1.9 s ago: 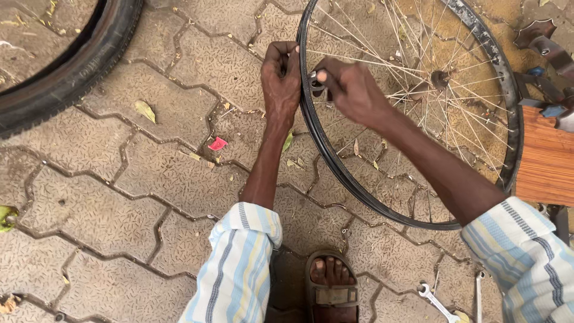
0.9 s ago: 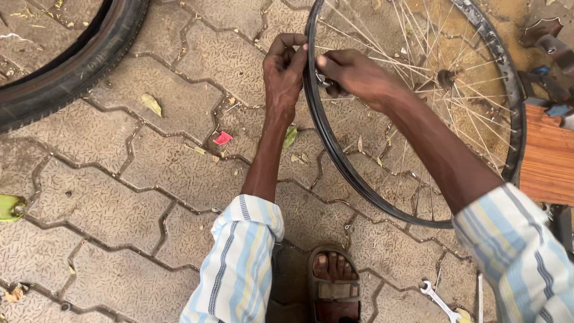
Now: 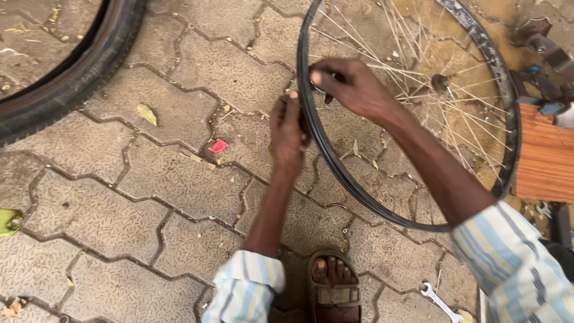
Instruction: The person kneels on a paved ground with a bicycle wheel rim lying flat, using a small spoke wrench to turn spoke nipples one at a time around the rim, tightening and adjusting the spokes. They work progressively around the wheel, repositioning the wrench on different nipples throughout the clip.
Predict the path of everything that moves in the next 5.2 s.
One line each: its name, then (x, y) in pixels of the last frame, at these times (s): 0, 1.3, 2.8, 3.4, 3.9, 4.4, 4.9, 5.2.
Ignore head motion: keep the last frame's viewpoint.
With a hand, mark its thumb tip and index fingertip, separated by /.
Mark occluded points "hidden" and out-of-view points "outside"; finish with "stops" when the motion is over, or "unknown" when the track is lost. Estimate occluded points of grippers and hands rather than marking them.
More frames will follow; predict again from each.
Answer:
small round silver spoke wrench: (317, 83) (318, 84) (326, 81) (325, 84) (327, 82) stops
left hand: (294, 95)/(302, 102) (296, 72)/(314, 89) (302, 70)/(314, 85) (302, 67)/(319, 80) (302, 65)/(308, 81) (309, 113)/(310, 108) (308, 98)/(316, 104) (299, 90)/(304, 94)
right hand: (314, 80)/(315, 80) (318, 98)/(312, 79) (330, 69)/(323, 77) (320, 76)/(319, 73) (329, 78)/(333, 83) (327, 72)/(327, 73) (328, 74)/(323, 66) (330, 78)/(327, 65)

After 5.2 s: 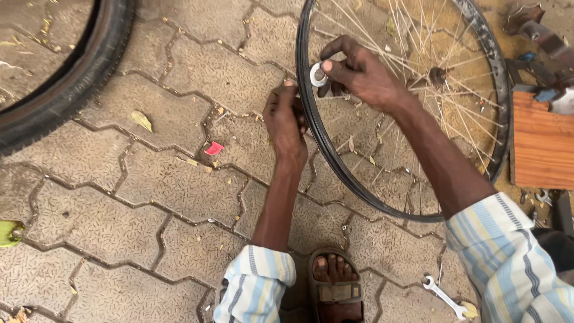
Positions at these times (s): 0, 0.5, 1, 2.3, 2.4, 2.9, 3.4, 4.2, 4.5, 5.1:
small round silver spoke wrench: (319, 74) (319, 76) (318, 77) (317, 77) (319, 78) (318, 79) (319, 81) (319, 81) (320, 84) (338, 111)
left hand: (290, 88)/(295, 91) (302, 79)/(299, 71) (300, 79)/(293, 77) (301, 76)/(300, 69) (302, 77)/(300, 70) (302, 81)/(298, 72) (302, 84)/(299, 74) (301, 83)/(298, 72) (302, 81)/(299, 77) (302, 120)/(312, 118)
right hand: (320, 74)/(317, 61) (321, 67)/(321, 66) (322, 71)/(316, 62) (322, 84)/(318, 67) (319, 82)/(319, 66) (322, 69)/(317, 63) (324, 69)/(322, 69) (322, 72)/(318, 69) (320, 68)/(320, 83) (343, 115)/(327, 98)

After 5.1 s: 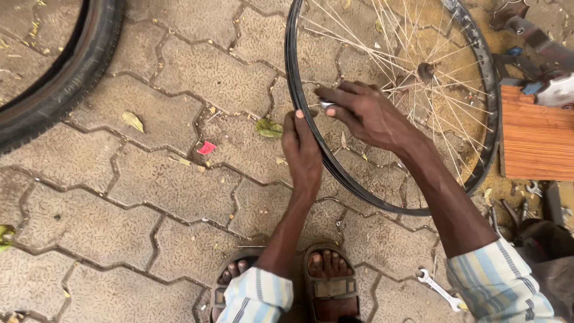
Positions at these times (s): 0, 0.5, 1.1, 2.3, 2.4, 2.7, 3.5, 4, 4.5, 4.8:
black spoked bicycle wheel: (395, 83) (387, 76) (385, 76) (391, 76) stops
small round silver spoke wrench: (327, 104) (304, 77) (300, 75) (306, 77) (303, 77) (307, 75) stops
left hand: (292, 114)/(302, 112) (284, 79)/(289, 70) (280, 76)/(296, 83) (281, 76)/(295, 82) (283, 76)/(297, 81) (281, 75)/(295, 78) (290, 90)/(288, 86) (290, 86)/(286, 78) stops
right hand: (332, 108)/(315, 91) (307, 87)/(299, 66) (298, 91)/(292, 69) (305, 79)/(300, 72) (301, 62)/(301, 70) (306, 88)/(302, 71) (307, 68)/(309, 74) (307, 66)/(308, 72) (312, 71)/(310, 72) (317, 69)/(314, 65)

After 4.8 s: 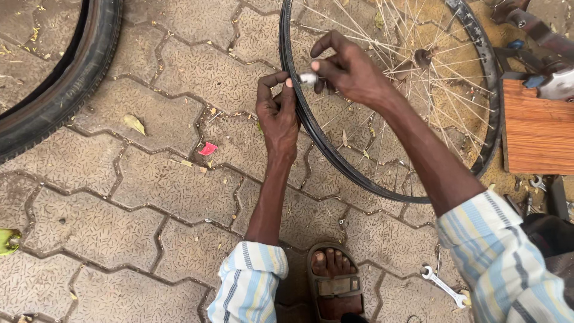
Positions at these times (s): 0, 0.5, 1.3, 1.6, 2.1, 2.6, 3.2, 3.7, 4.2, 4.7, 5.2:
small round silver spoke wrench: (309, 78) (308, 79) (308, 78) (307, 78) (307, 75) (307, 77) (306, 80) (306, 80) (306, 79) (321, 89) (308, 89)
left hand: (290, 82)/(287, 77) (292, 83)/(287, 76) (291, 82)/(288, 76) (290, 81)/(287, 75) (289, 80)/(286, 75) (291, 84)/(286, 76) (291, 84)/(287, 76) (291, 83)/(286, 75) (290, 84)/(287, 77) (286, 71)/(284, 68) (281, 66)/(280, 61)
right hand: (317, 67)/(313, 63) (315, 67)/(313, 64) (312, 70)/(307, 55) (313, 84)/(307, 59) (311, 65)/(308, 56) (309, 64)/(309, 59) (309, 94)/(302, 59) (310, 92)/(302, 64) (309, 74)/(314, 86) (325, 99)/(314, 81) (312, 96)/(300, 84)

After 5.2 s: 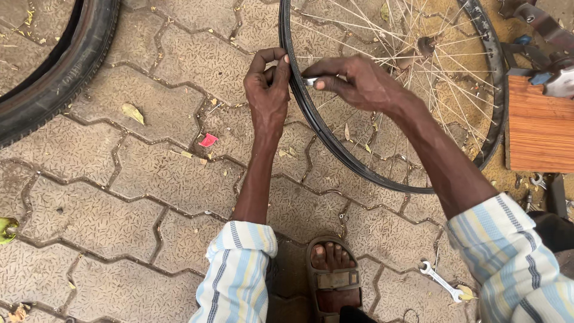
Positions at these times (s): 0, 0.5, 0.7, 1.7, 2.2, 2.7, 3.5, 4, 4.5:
small round silver spoke wrench: (312, 82) (312, 81) (311, 76) (311, 72) (306, 69) (310, 69) (311, 73) (310, 71) (308, 68)
left hand: (285, 57)/(284, 52) (287, 58)/(284, 47) (284, 56)/(283, 51) (282, 48)/(282, 47) (283, 50)/(281, 41) (283, 46)/(281, 43) (286, 46)/(286, 39) (269, 34)/(272, 45) (293, 86)/(302, 101)
right hand: (316, 89)/(304, 77) (300, 63)/(310, 83) (309, 85)/(303, 76) (300, 55)/(311, 79) (308, 73)/(299, 62) (311, 89)/(300, 57) (311, 62)/(310, 67) (311, 85)/(299, 63) (304, 56)/(303, 64)

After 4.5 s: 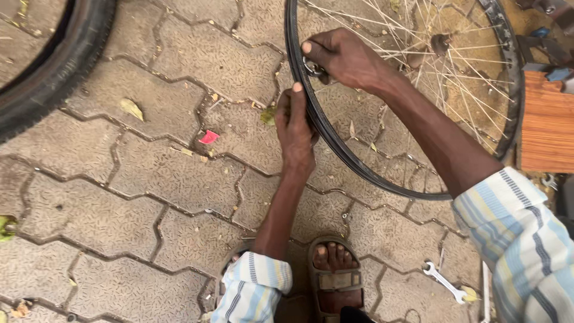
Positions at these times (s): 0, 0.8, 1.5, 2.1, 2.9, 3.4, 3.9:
small round silver spoke wrench: (313, 66) (308, 40) (304, 46) (304, 42) (306, 41) (308, 41) (311, 41)
left hand: (297, 85)/(306, 100) (293, 61)/(295, 54) (290, 62)/(303, 59) (291, 55)/(303, 60) (290, 57)/(297, 60) (291, 87)/(304, 94) (358, 159)/(352, 169)
right hand: (309, 52)/(308, 61) (304, 23)/(303, 40) (297, 29)/(298, 29) (302, 35)/(297, 28) (309, 42)/(308, 29) (312, 47)/(307, 28) (315, 53)/(316, 36)

